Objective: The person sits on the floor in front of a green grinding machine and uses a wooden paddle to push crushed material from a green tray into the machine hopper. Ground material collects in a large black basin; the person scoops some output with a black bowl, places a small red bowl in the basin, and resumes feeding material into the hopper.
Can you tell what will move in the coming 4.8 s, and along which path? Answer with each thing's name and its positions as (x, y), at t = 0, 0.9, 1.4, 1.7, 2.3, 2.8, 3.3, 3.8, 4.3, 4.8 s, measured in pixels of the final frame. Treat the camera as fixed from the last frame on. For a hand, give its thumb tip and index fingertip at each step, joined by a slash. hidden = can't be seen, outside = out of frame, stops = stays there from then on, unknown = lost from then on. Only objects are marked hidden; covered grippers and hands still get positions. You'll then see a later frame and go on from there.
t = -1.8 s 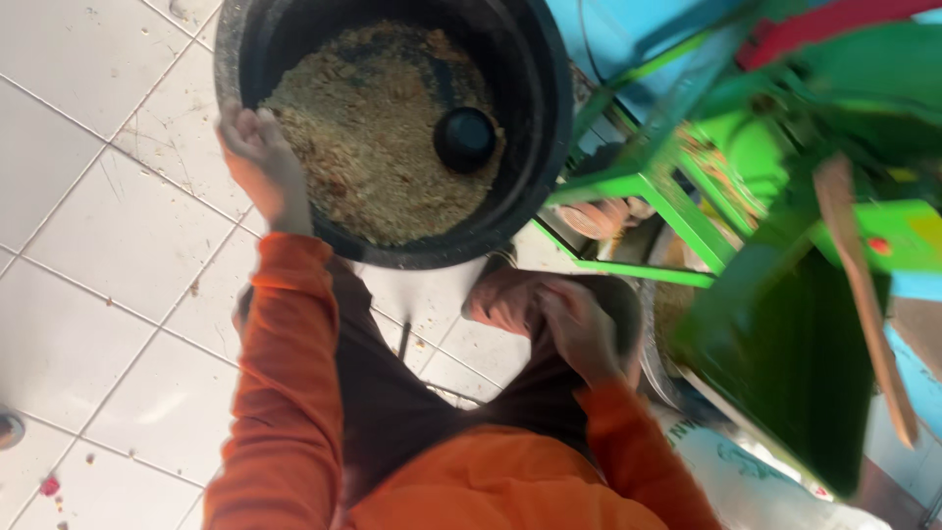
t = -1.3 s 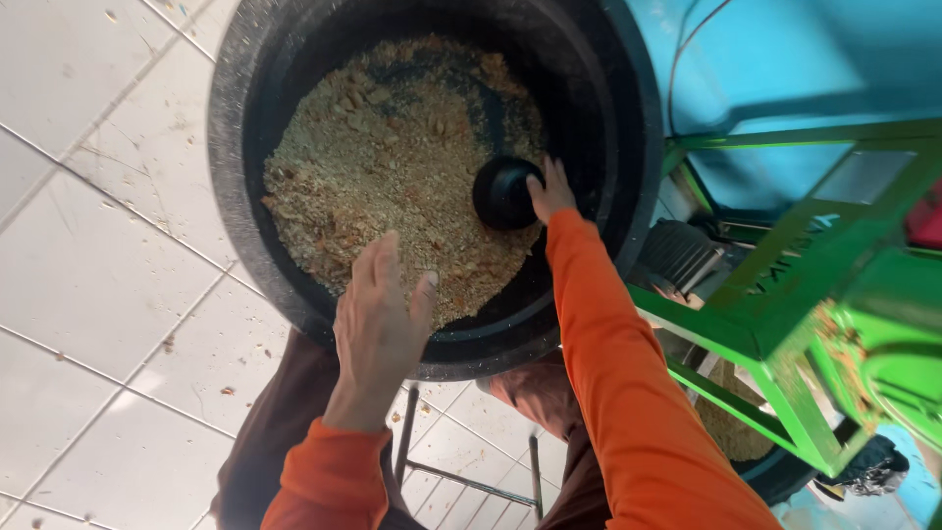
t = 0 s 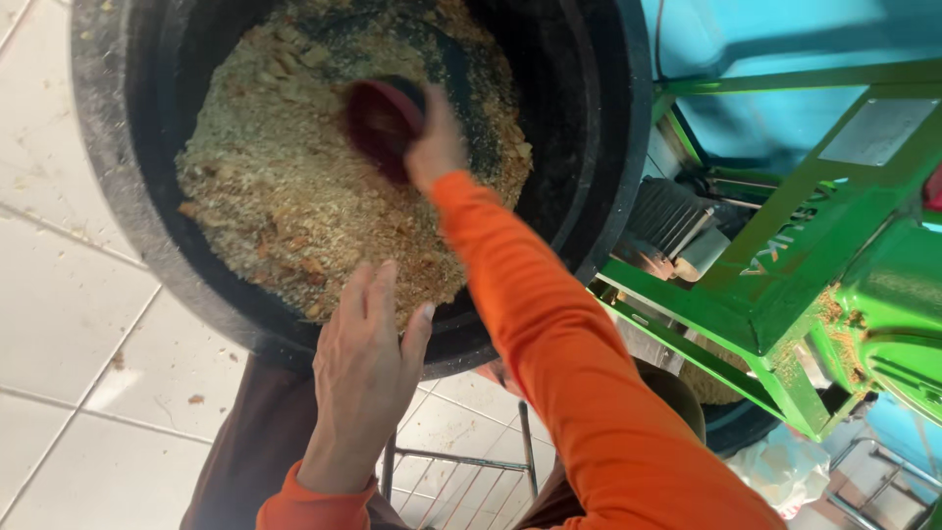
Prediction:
small black bowl with red interior: (387, 127) (439, 179) (430, 31) (488, 185) (310, 24) (442, 177) (466, 209) (453, 238) (457, 241) (493, 265)
left hand: (427, 312)/(387, 267) (441, 332)/(405, 281) (441, 339)/(404, 289) (442, 334)/(408, 283) (454, 342)/(416, 289) (453, 342)/(418, 291) (465, 345)/(435, 291) (430, 330)/(414, 285) (391, 263)/(369, 224) (536, 287)/(494, 194)
right hand: (423, 135)/(430, 76) (441, 205)/(411, 175) (445, 55)/(384, 16) (468, 217)/(491, 157) (312, 27)/(334, 37) (461, 197)/(437, 141) (471, 232)/(451, 184) (463, 233)/(447, 194) (497, 206)/(488, 193) (545, 227)/(483, 195)

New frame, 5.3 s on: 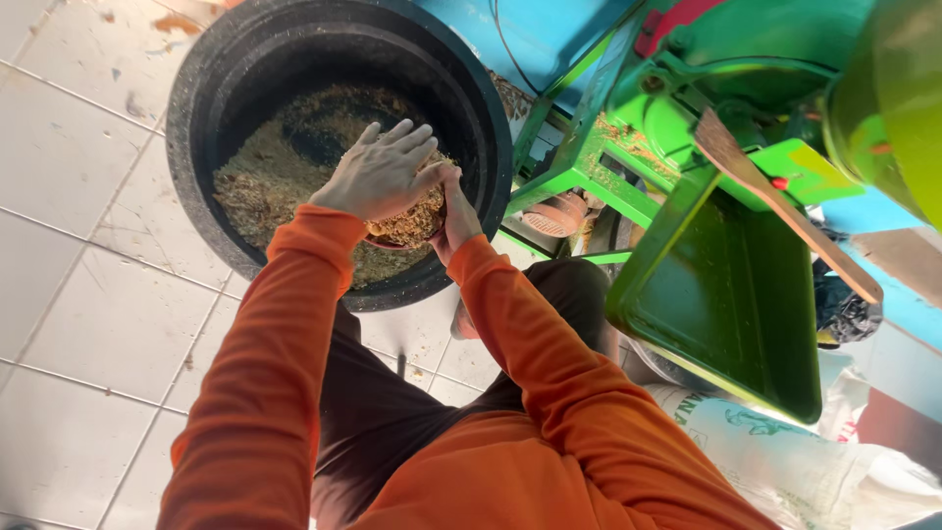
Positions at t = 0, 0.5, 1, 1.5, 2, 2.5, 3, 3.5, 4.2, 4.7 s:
small black bowl with red interior: (405, 211) (391, 206) (676, 271) (733, 240) (743, 245) (756, 244) (777, 249) (823, 269) (817, 271) (791, 266)
left hand: (455, 166)/(441, 129) (261, 127)/(314, 102) (624, 223)/(601, 137) (694, 154)/(649, 138) (690, 145)/(661, 139) (685, 164)/(658, 135) (679, 167)/(660, 146) (676, 162)/(659, 171) (643, 265)/(657, 251) (675, 228)/(666, 223)
right hand: (458, 161)/(425, 158) (482, 168)/(423, 170) (844, 235)/(707, 193) (862, 219)/(786, 188) (733, 267)/(813, 208) (696, 299)/(797, 241) (735, 317)/(844, 261) (773, 358)/(910, 310) (763, 355)/(902, 313) (737, 338)/(859, 290)

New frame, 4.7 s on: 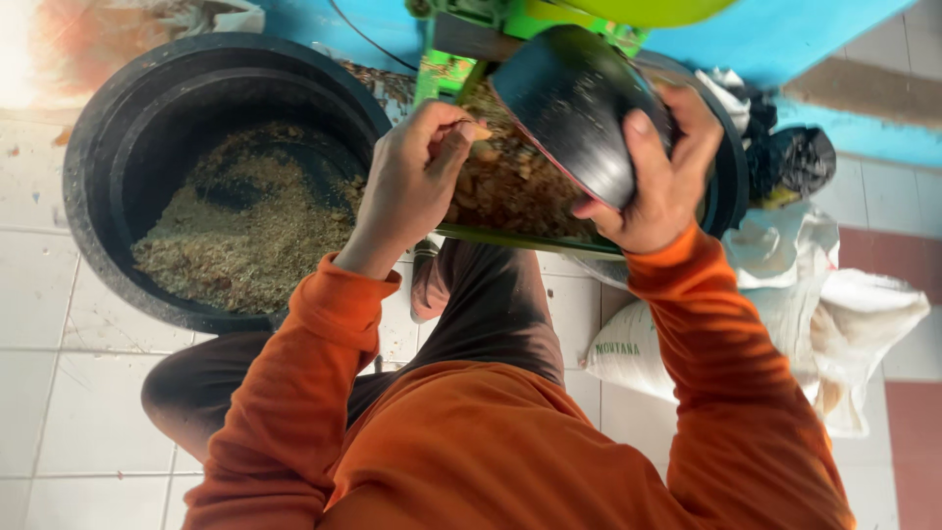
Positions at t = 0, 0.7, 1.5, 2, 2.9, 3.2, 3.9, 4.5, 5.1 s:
small black bowl with red interior: (578, 115) (433, 127) (237, 262) (258, 199) (366, 201) (375, 253) (353, 254) (365, 251) (369, 248)
left hand: (472, 126)/(471, 125) (48, 504)/outside (75, 325)/(92, 358) (67, 329)/(102, 339) (63, 324)/(93, 328) (62, 322)/(96, 326) (261, 304)/(262, 304) (267, 316)/(267, 316) (289, 284)/(288, 285)
right hand: (575, 205)/(637, 110) (447, 252)/(506, 155) (251, 289)/(208, 294) (271, 215)/(235, 179) (369, 211)/(378, 167) (391, 237)/(377, 208) (371, 251)/(362, 220) (386, 249)/(379, 210) (388, 250)/(383, 211)

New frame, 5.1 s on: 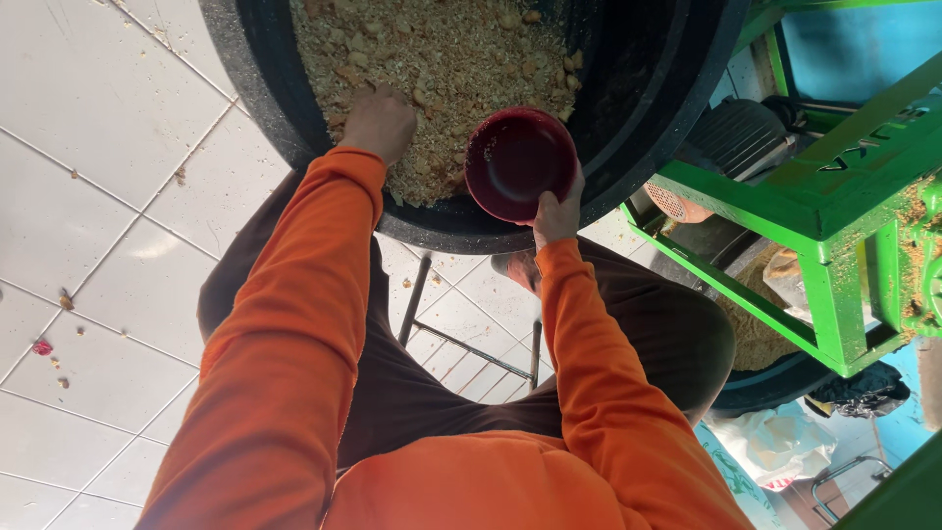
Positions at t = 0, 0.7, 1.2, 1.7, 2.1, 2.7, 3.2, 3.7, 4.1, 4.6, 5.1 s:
small black bowl with red interior: (521, 166) (555, 119) (518, 126) (495, 90) (486, 119) (489, 62) (444, 145) (428, 40) outside (439, 60) (418, 17)
small brown twig: hidden hidden (66, 299) (125, 280) stops
left hand: (406, 121)/(402, 118) (390, 85)/(382, 89) (163, 249)/(137, 271) outside/(181, 13) outside outside outside outside outside outside outside
right hand: (540, 195)/(572, 139) (566, 131)/(619, 73) (486, 142)/(537, 93) (499, 56)/(537, 46) (453, 130)/(494, 92) (482, 39)/(534, 6) (459, 84)/(459, 100) (483, 26)/(450, 23) outside (442, 96)/(404, 62) (431, 41)/outside

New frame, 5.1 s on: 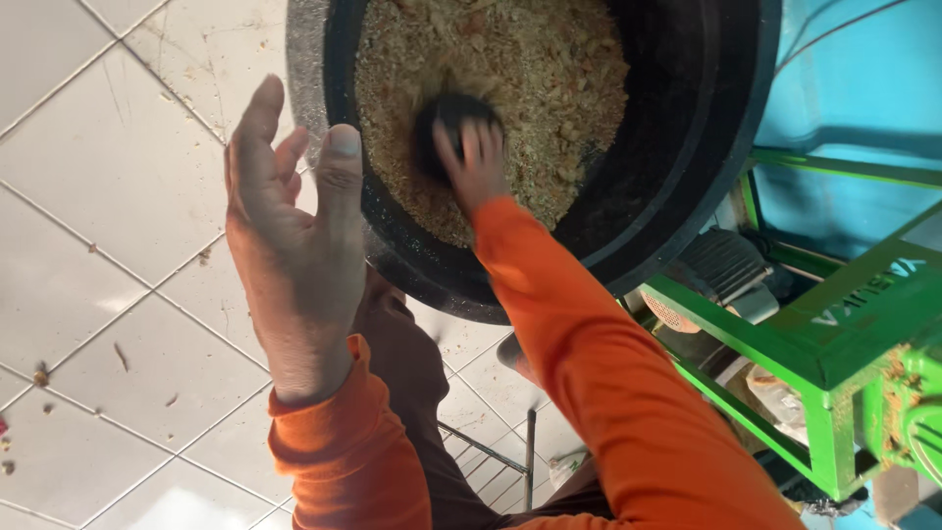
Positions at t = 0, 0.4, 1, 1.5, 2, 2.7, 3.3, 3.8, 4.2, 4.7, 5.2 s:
small black bowl with red interior: (455, 135) (585, 137) (617, 116) (485, 154) (446, 226) (586, 259) stops
left hand: (346, 142)/(274, 92) (323, 149)/(245, 108) (352, 158)/(279, 117) (366, 143)/(365, 151) (401, 100)/(396, 73) (800, 496)/(834, 457) outside (856, 523)/(893, 512) (813, 503)/(806, 506) (880, 444)/(874, 446) (838, 456)/(852, 458)
right hand: (461, 153)/(436, 118) (554, 148)/(622, 137) (579, 113)/(655, 111) (483, 194)/(495, 128) (453, 229)/(485, 180) outside outside outside outside outside outside

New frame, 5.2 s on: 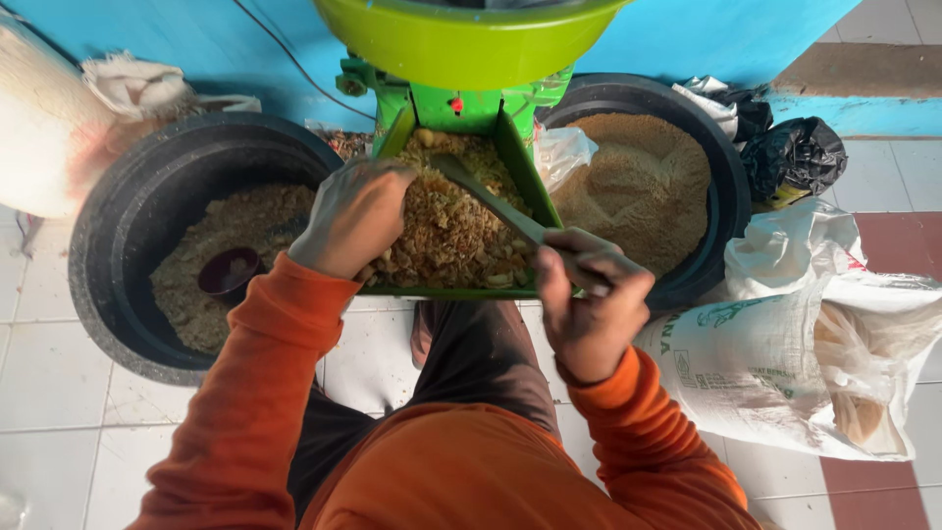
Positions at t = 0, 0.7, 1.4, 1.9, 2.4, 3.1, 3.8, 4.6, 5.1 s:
wooden paddle: (518, 219) (502, 195) (521, 203) (524, 187) (557, 216) (522, 212) (495, 193) (502, 193) (570, 219)
left hand: (387, 190)/(408, 180) (414, 204)/(418, 188) (426, 205)/(423, 199) (435, 217)/(431, 198) (436, 215)/(428, 206) (438, 209)/(424, 198) (425, 214)/(420, 208) (430, 220)/(431, 202) (457, 223)/(456, 204)
right hand: (538, 244)/(585, 253) (508, 243)/(543, 242) (541, 233)/(578, 236) (559, 228)/(593, 227) (596, 237)/(630, 242) (548, 236)/(582, 237) (519, 218)/(555, 213) (521, 235)/(548, 233) (626, 252)/(663, 261)

